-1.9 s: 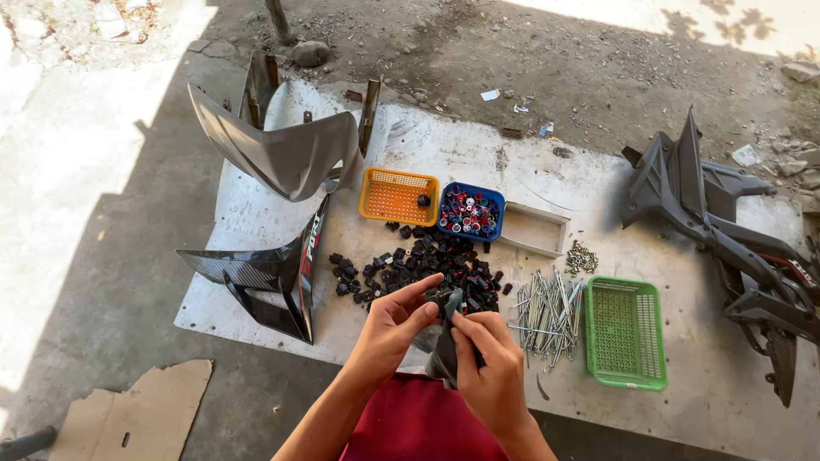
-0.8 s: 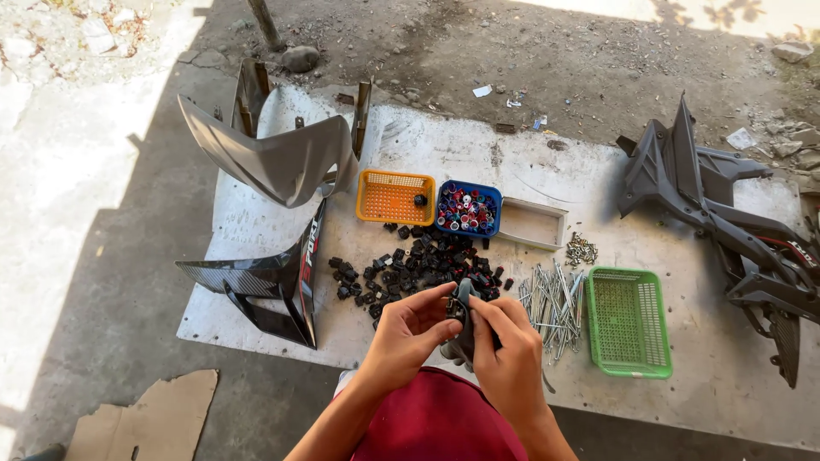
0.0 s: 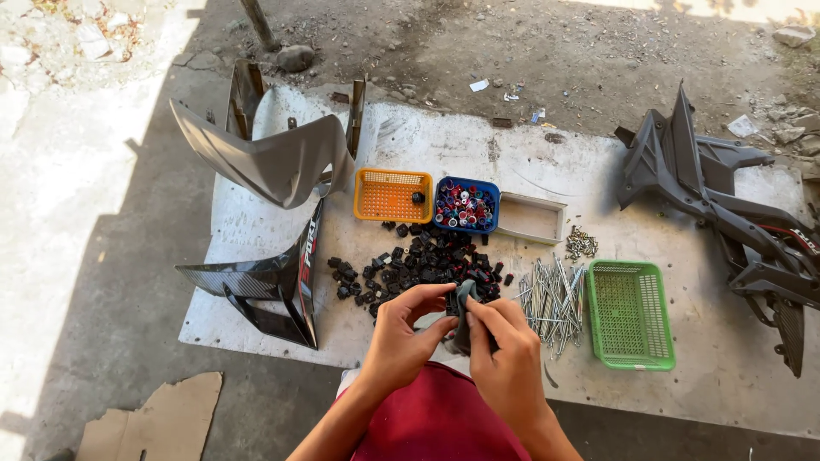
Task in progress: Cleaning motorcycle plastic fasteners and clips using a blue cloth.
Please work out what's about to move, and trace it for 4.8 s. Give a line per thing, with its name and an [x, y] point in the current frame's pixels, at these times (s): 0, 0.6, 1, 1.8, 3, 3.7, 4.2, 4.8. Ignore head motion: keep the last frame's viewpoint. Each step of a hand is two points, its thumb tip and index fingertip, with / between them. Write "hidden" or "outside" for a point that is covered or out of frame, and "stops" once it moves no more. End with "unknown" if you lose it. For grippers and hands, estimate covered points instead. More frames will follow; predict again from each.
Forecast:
blue-grey cloth: [463, 323] [463, 332] [476, 329] [463, 331] [458, 319] [473, 337] [474, 325] [477, 332]
black plastic clip: [454, 302] [459, 290] [476, 293] [463, 280] [459, 299] [460, 301] [461, 295] [469, 305]
left hand: [453, 327]/[456, 290] [449, 303]/[456, 277] [468, 308]/[472, 280] [460, 309]/[444, 248] [439, 319]/[457, 254] [458, 325]/[470, 287] [460, 317]/[463, 279] [470, 329]/[473, 291]
right hand: [471, 319]/[465, 303] [478, 315]/[470, 299] [493, 305]/[483, 293] [478, 320]/[475, 302] [461, 335]/[441, 307] [483, 311]/[477, 297] [482, 304]/[479, 298] [486, 308]/[481, 303]

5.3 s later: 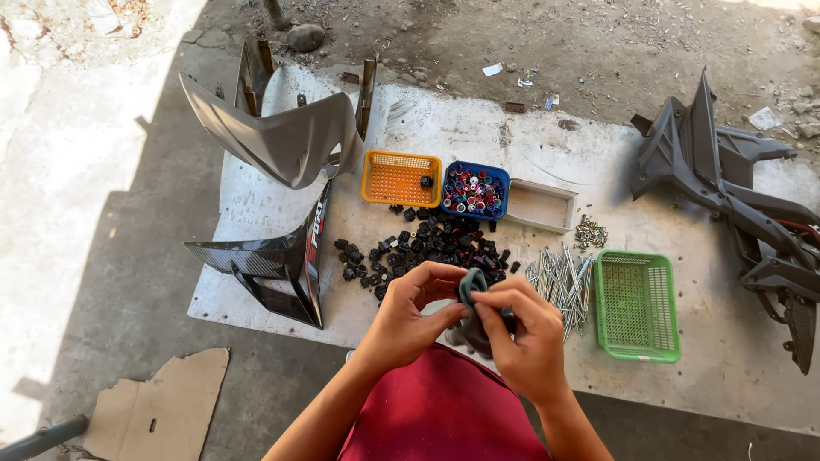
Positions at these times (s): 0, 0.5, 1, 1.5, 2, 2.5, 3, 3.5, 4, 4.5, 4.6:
blue-grey cloth: [475, 318] [480, 325] [467, 328] [479, 330] [465, 322] [477, 335] [464, 320] [475, 325] stops
black plastic clip: [464, 295] [470, 295] [464, 292] [466, 290] [456, 278] [456, 307] [450, 293] [470, 295] [467, 286] [464, 289] [468, 293]
left hand: [463, 316]/[468, 278] [456, 312]/[464, 281] [452, 302]/[462, 277] [453, 294]/[464, 270] [458, 296]/[460, 264] [464, 315]/[449, 304] [448, 267]/[434, 289] [459, 303]/[476, 270] [455, 291]/[467, 264] [458, 297]/[467, 269] [464, 307]/[474, 279]
right hand: [478, 309]/[472, 303] [485, 285]/[480, 277] [484, 297]/[477, 291] [493, 298]/[482, 289] [474, 316]/[478, 278] [477, 314]/[473, 308] [473, 315]/[470, 310] [489, 294]/[488, 289] [482, 308]/[481, 301] [476, 303]/[477, 297] [484, 294]/[485, 286]

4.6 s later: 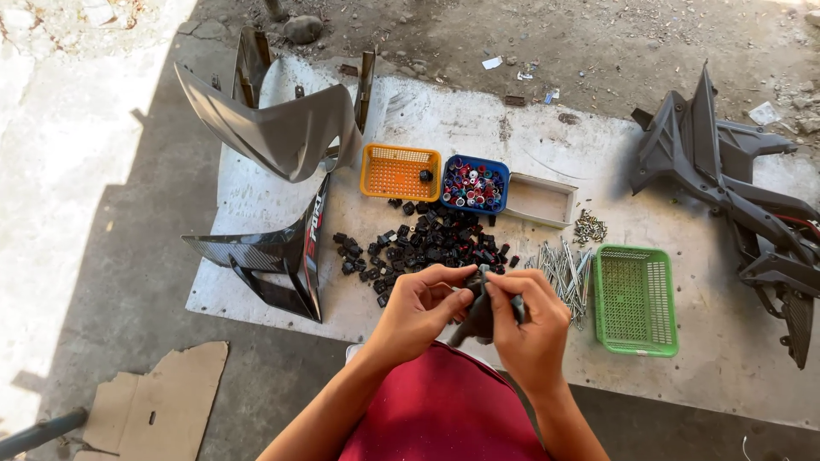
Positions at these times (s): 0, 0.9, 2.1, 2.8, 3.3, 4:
blue-grey cloth: [477, 316] [424, 259] [433, 286] [430, 231] [473, 240] [495, 291]
black plastic clip: [471, 287] [394, 197] [405, 151] stops
black plastic clip: hidden hidden [425, 250] [466, 269] [471, 254] [481, 265]
left hand: [468, 300]/[478, 272] [392, 210]/[390, 209] [417, 247]/[425, 238] [460, 275]/[469, 255] [465, 256]/[479, 234] [477, 274]/[487, 244]
right hand: [488, 288]/[489, 280] [464, 266]/[460, 266] [449, 307]/[456, 280] [483, 259]/[483, 244] [484, 268]/[485, 259] [498, 258]/[500, 252]

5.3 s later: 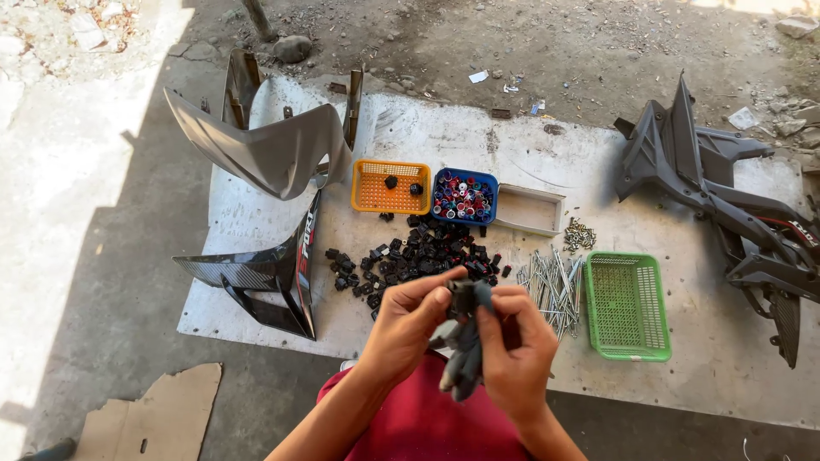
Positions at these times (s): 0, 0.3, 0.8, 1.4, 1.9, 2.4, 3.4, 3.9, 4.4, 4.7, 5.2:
blue-grey cloth: [466, 348] [498, 335] [486, 338] [493, 328] [491, 328] [489, 328] [490, 325] [494, 329] [476, 344] [479, 358] [481, 313]
black plastic clip: [461, 298] [470, 300] [457, 305] [459, 308] [462, 304] [459, 306] [463, 305] [472, 319] [473, 305] [476, 296] [466, 252]
left hand: [446, 296]/[462, 274] [473, 325]/[478, 288] [468, 327]/[473, 283] [476, 325]/[481, 275] [474, 327]/[474, 273] [468, 328]/[477, 268] [461, 320]/[475, 263] [467, 341]/[483, 282] [460, 332]/[473, 292] [461, 338]/[475, 299] [471, 315]/[470, 278]
right hand: [476, 312]/[479, 312] [510, 306]/[511, 300] [481, 321]/[482, 315] [489, 307]/[489, 298] [491, 311]/[489, 300] [475, 319]/[471, 307] [478, 307]/[475, 295] [495, 290]/[495, 278] [497, 313]/[486, 308] [492, 312]/[480, 307] [485, 300]/[484, 291]

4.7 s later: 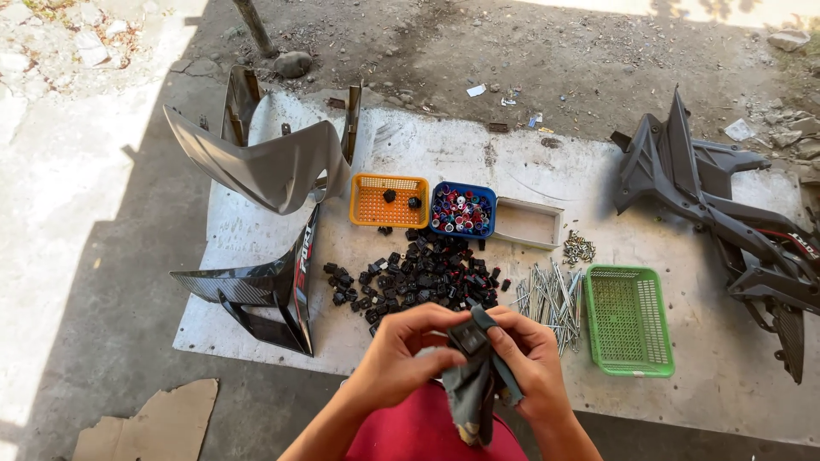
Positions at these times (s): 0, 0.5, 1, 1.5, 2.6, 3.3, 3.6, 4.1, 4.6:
blue-grey cloth: [475, 382] [477, 336] [447, 306] [414, 281] [414, 288] [451, 232] [467, 270] [479, 270] [476, 266]
black plastic clip: [468, 337] [459, 284] [427, 228] [379, 196] [395, 181] stops
black plastic clip: hidden hidden hidden hidden [394, 246] [455, 252] [459, 249] [473, 243] [472, 238]
left hand: [457, 363]/[471, 324] [467, 338]/[467, 300] [435, 298]/[428, 274] [388, 220]/[378, 222] [403, 245]/[394, 239] [448, 264]/[451, 244] [460, 255]/[464, 236] [474, 256]/[477, 223] [464, 245]/[466, 230]
right hand: [489, 334]/[477, 330] [482, 322]/[480, 313] [447, 293]/[442, 283] [446, 285]/[441, 284] [439, 297]/[438, 293] [462, 257]/[462, 250] [470, 259]/[471, 246] [485, 259]/[486, 249] [490, 245]/[491, 238]

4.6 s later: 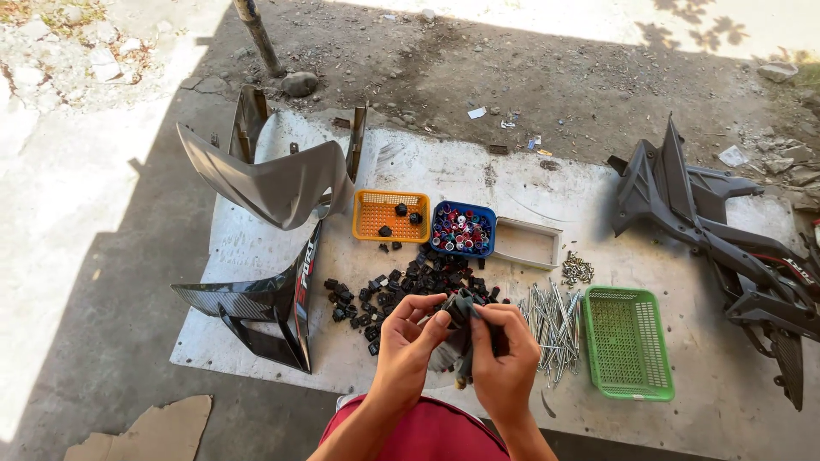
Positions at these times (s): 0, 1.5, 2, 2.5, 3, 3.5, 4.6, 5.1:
blue-grey cloth: [456, 343] [466, 347] [460, 344] [457, 340] [455, 345] [468, 332] [471, 332] [474, 337]
left hand: [445, 319]/[448, 301] [452, 338]/[442, 283] [446, 326]/[454, 292] [440, 314]/[448, 282] [447, 323]/[457, 289] [452, 334]/[444, 283] [449, 331]/[443, 284] [454, 323]/[441, 268]
right hand: [471, 321]/[472, 314] [464, 333]/[462, 326] [476, 310]/[475, 303] [467, 327]/[467, 319] [461, 333]/[459, 320] [460, 334]/[455, 327] [483, 303]/[482, 293] [474, 313]/[466, 303]

